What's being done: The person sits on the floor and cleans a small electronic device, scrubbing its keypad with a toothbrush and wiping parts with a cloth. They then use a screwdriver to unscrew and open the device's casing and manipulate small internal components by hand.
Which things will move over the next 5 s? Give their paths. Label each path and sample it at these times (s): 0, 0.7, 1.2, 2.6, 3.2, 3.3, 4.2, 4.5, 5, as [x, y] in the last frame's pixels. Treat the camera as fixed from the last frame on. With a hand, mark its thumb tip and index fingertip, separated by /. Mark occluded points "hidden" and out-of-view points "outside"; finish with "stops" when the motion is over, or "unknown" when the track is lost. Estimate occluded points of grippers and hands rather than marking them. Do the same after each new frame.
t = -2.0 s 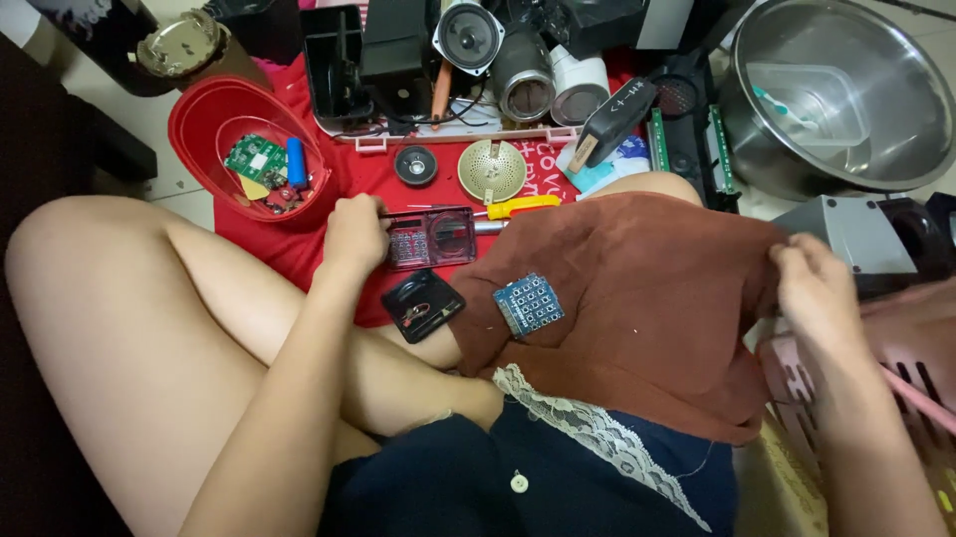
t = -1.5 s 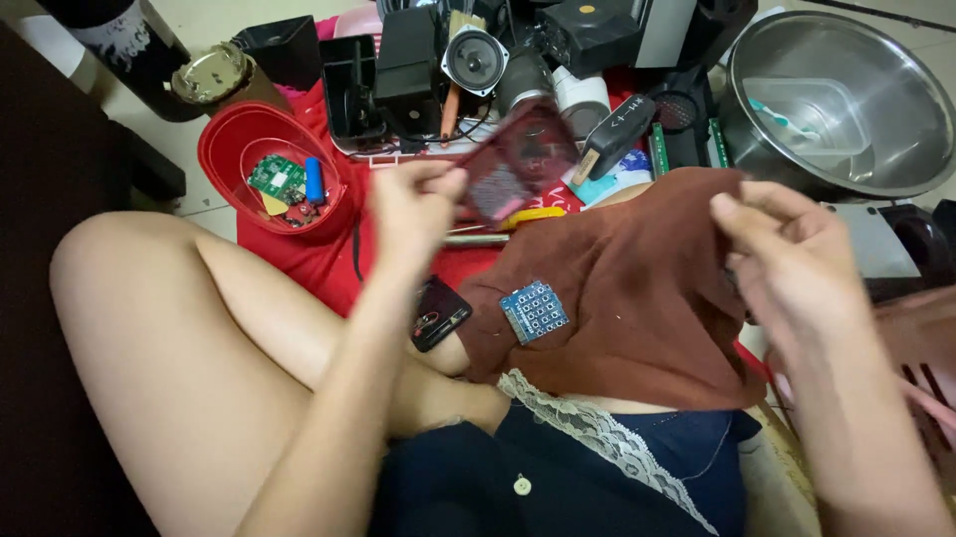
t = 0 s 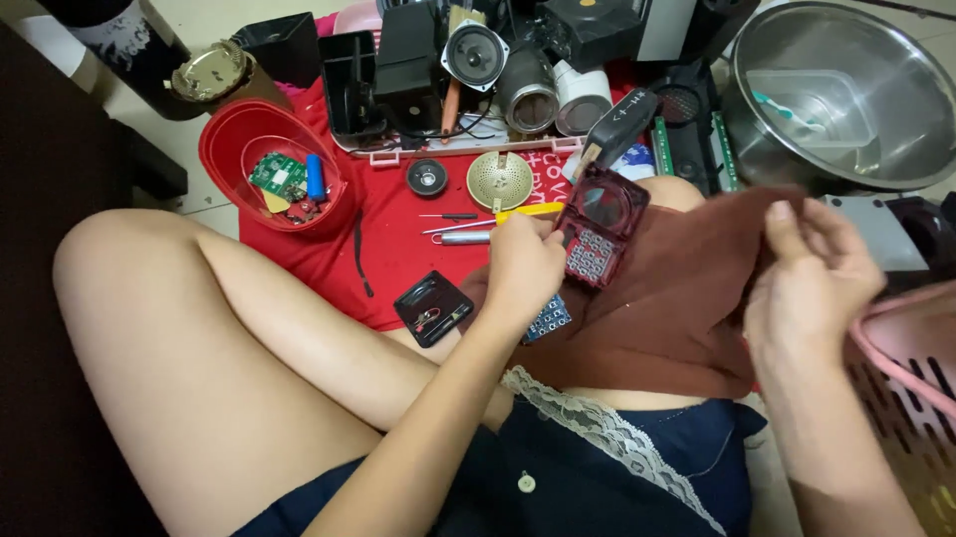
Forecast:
dark red radio front casing with keypad: [600, 227] [612, 287] [630, 251] [647, 225] hidden hidden [582, 237] [598, 272] hidden
brown cloth: [657, 298] [631, 336] [662, 327] [688, 304] [647, 293] [647, 301] [649, 260] [630, 273] [623, 279]
left hand: [552, 240]/[559, 252] [572, 280]/[570, 292] [657, 310]/[593, 234] [677, 263]/[618, 198] [615, 276]/[618, 195] [629, 264]/[655, 202] [653, 266]/[633, 266] [548, 253]/[545, 256] [612, 261]/[576, 287]
right hand: [785, 219]/[804, 202] [625, 248]/[619, 263] [676, 239]/[723, 214] [725, 269]/[781, 261] [660, 258]/[678, 220] [649, 259]/[665, 256] [662, 234]/[668, 217] [683, 230]/[689, 222] [668, 232]/[686, 200]

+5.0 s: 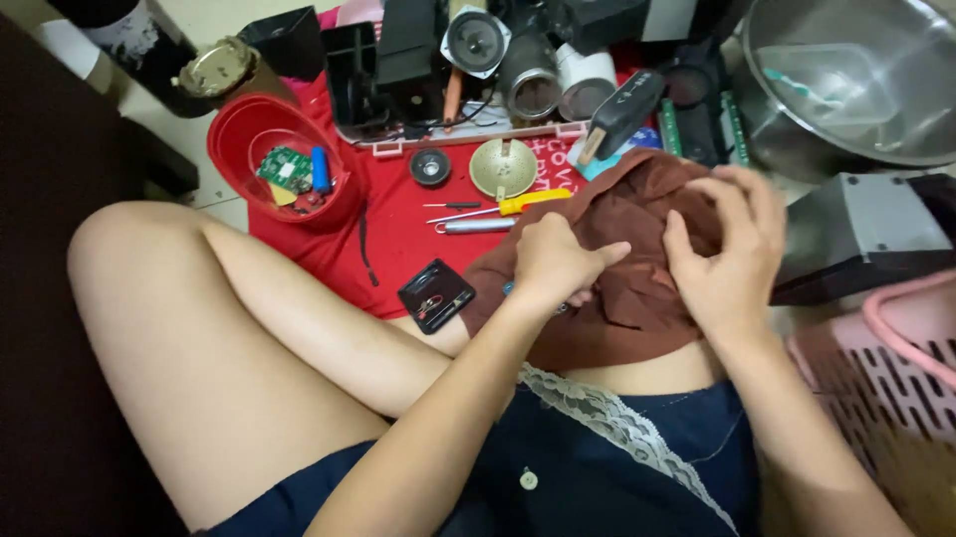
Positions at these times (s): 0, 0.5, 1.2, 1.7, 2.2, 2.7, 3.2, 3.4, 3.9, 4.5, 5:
dark red radio front casing with keypad: hidden hidden hidden [599, 270] [600, 264] [622, 249] [597, 254] [599, 267] [602, 273] [598, 275] [635, 237]
brown cloth: [630, 268] [609, 265] [616, 274] [624, 273] [619, 265] [648, 271] [641, 276] [630, 283] [617, 285] [618, 275] [669, 276]
left hand: [619, 251]/[582, 277] [630, 302]/[582, 261] [632, 301]/[597, 259] [608, 286]/[590, 256] [604, 298]/[586, 266] [640, 299]/[599, 226] [621, 296]/[602, 214] [631, 306]/[597, 223] [630, 314]/[599, 233] [623, 291]/[592, 238] [645, 293]/[587, 243]
right hand: [675, 222]/[694, 189] [618, 235]/[627, 207] [647, 236]/[652, 204] [642, 263]/[655, 223] [639, 252]/[652, 222] [714, 201]/[718, 186] [676, 222]/[690, 199] [608, 252]/[657, 209] [618, 236]/[652, 223] [634, 259]/[650, 220] [731, 245]/[730, 205]

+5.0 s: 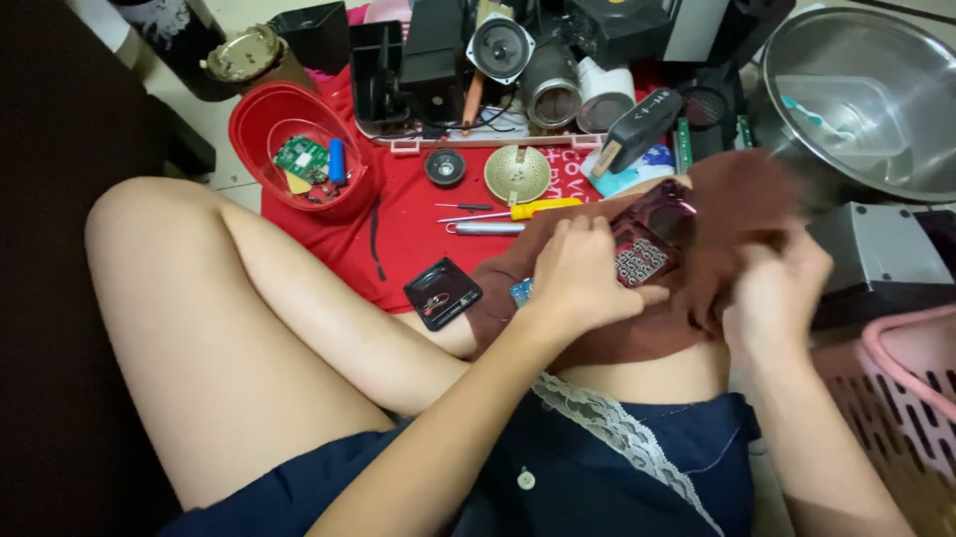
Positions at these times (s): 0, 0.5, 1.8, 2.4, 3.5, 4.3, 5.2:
dark red radio front casing with keypad: [650, 239] [726, 261] [677, 193] [708, 224] [695, 198] [647, 275] [483, 192]
brown cloth: [690, 276] [735, 304] [710, 320] [710, 320] [710, 320] [680, 239] [617, 287]
left hand: [657, 295]/[601, 242] [731, 314]/[664, 281] [655, 257]/[625, 160] [686, 290]/[669, 188] [672, 265]/[640, 176] [648, 276]/[626, 223] [502, 226]/[458, 209]
right hand: [747, 253]/[748, 212] [815, 202]/[776, 183] [826, 282]/[812, 223] [788, 205]/[791, 196] [774, 230]/[797, 238] [648, 284]/[638, 245] [810, 308]/[821, 283]

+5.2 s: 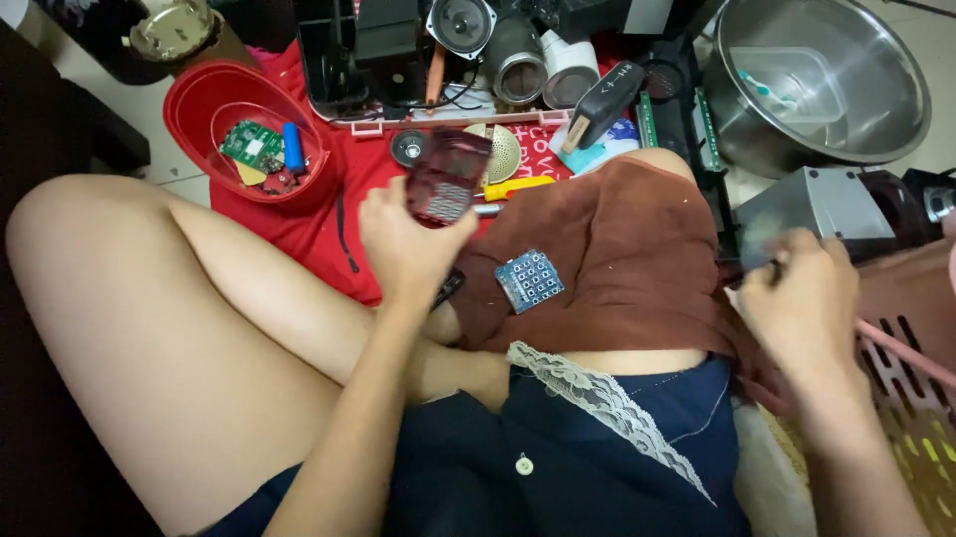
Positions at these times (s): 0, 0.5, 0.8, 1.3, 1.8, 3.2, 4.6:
dark red radio front casing with keypad: [447, 179] [376, 210] [379, 199] [365, 173] [375, 208] stops
black radio back casing with antenna: [447, 285] [447, 285] [447, 285] [447, 285] [447, 285] [485, 257] [452, 292]
left hand: [469, 213]/[422, 198] [396, 238]/[339, 217] [393, 213]/[362, 227] [317, 175]/[380, 207] [406, 226]/[357, 220] [451, 261]/[443, 280] [316, 232]/[296, 214]
right hand: [770, 276]/[779, 251] [629, 226]/[639, 206] [629, 223]/[640, 204] [629, 224]/[639, 208] [631, 226]/[641, 203] [611, 226]/[607, 208] [490, 291]/[482, 283]

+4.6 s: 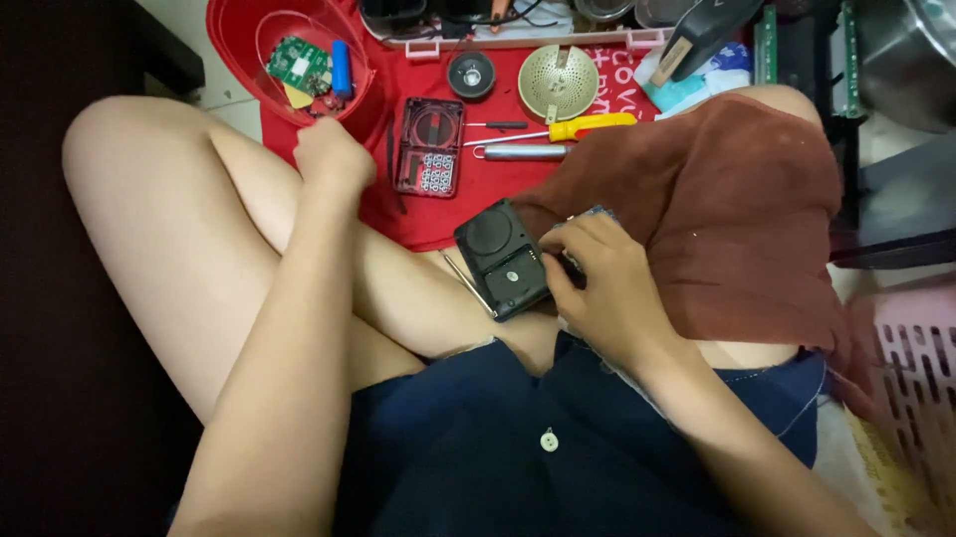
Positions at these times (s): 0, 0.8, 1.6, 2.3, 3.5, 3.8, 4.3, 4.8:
black radio back casing with antenna: [503, 260] [482, 269] [498, 250] stops
yellow and red screwdriver: [563, 130] [541, 133] [658, 194] [613, 287] [530, 326] [492, 338] [480, 345] [478, 338]
left hand: [356, 172]/[335, 151] [405, 245]/[406, 234] [462, 201]/[438, 226] [466, 207]/[440, 228] [471, 206]/[446, 226] [469, 207]/[449, 221] [474, 208]/[445, 206] [470, 206]/[447, 224]
right hand: [544, 254]/[537, 245] [572, 145]/[578, 123] [723, 164]/[719, 172] [653, 248]/[670, 247] [562, 346]/[545, 300] [523, 353]/[506, 330] [475, 350]/[486, 316] [434, 301]/[496, 294]

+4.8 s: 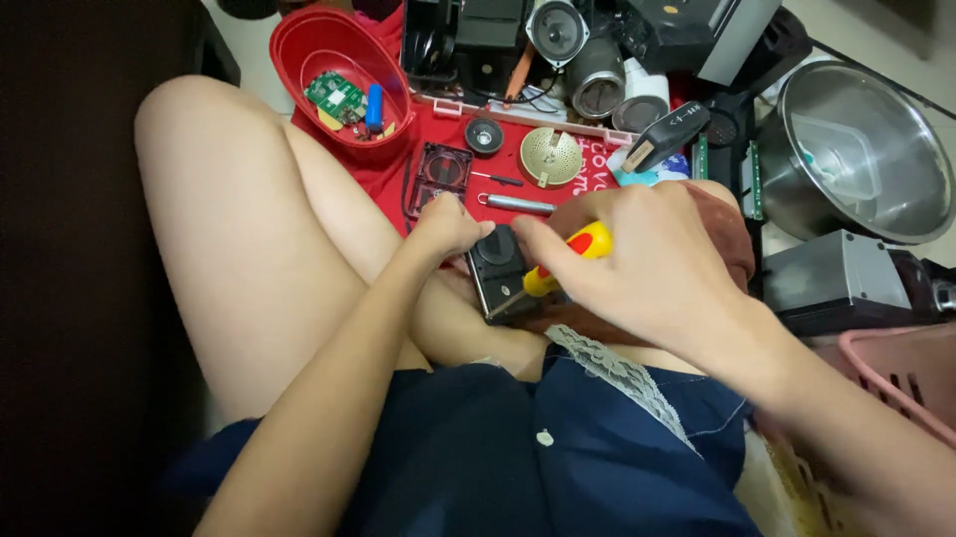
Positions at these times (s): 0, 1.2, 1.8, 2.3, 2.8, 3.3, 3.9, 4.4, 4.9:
yellow and red screwdriver: [550, 273] [534, 255] [521, 266] [529, 281] [556, 273] [551, 270] [537, 274] stops
right hand: [525, 236]/[559, 251] [558, 271]/[543, 249] [539, 287]/[538, 241] [551, 301]/[530, 274] [554, 277]/[546, 239] [560, 231]/[555, 223] [519, 229]/[556, 231] [523, 270]/[538, 261] [547, 277]/[538, 252]

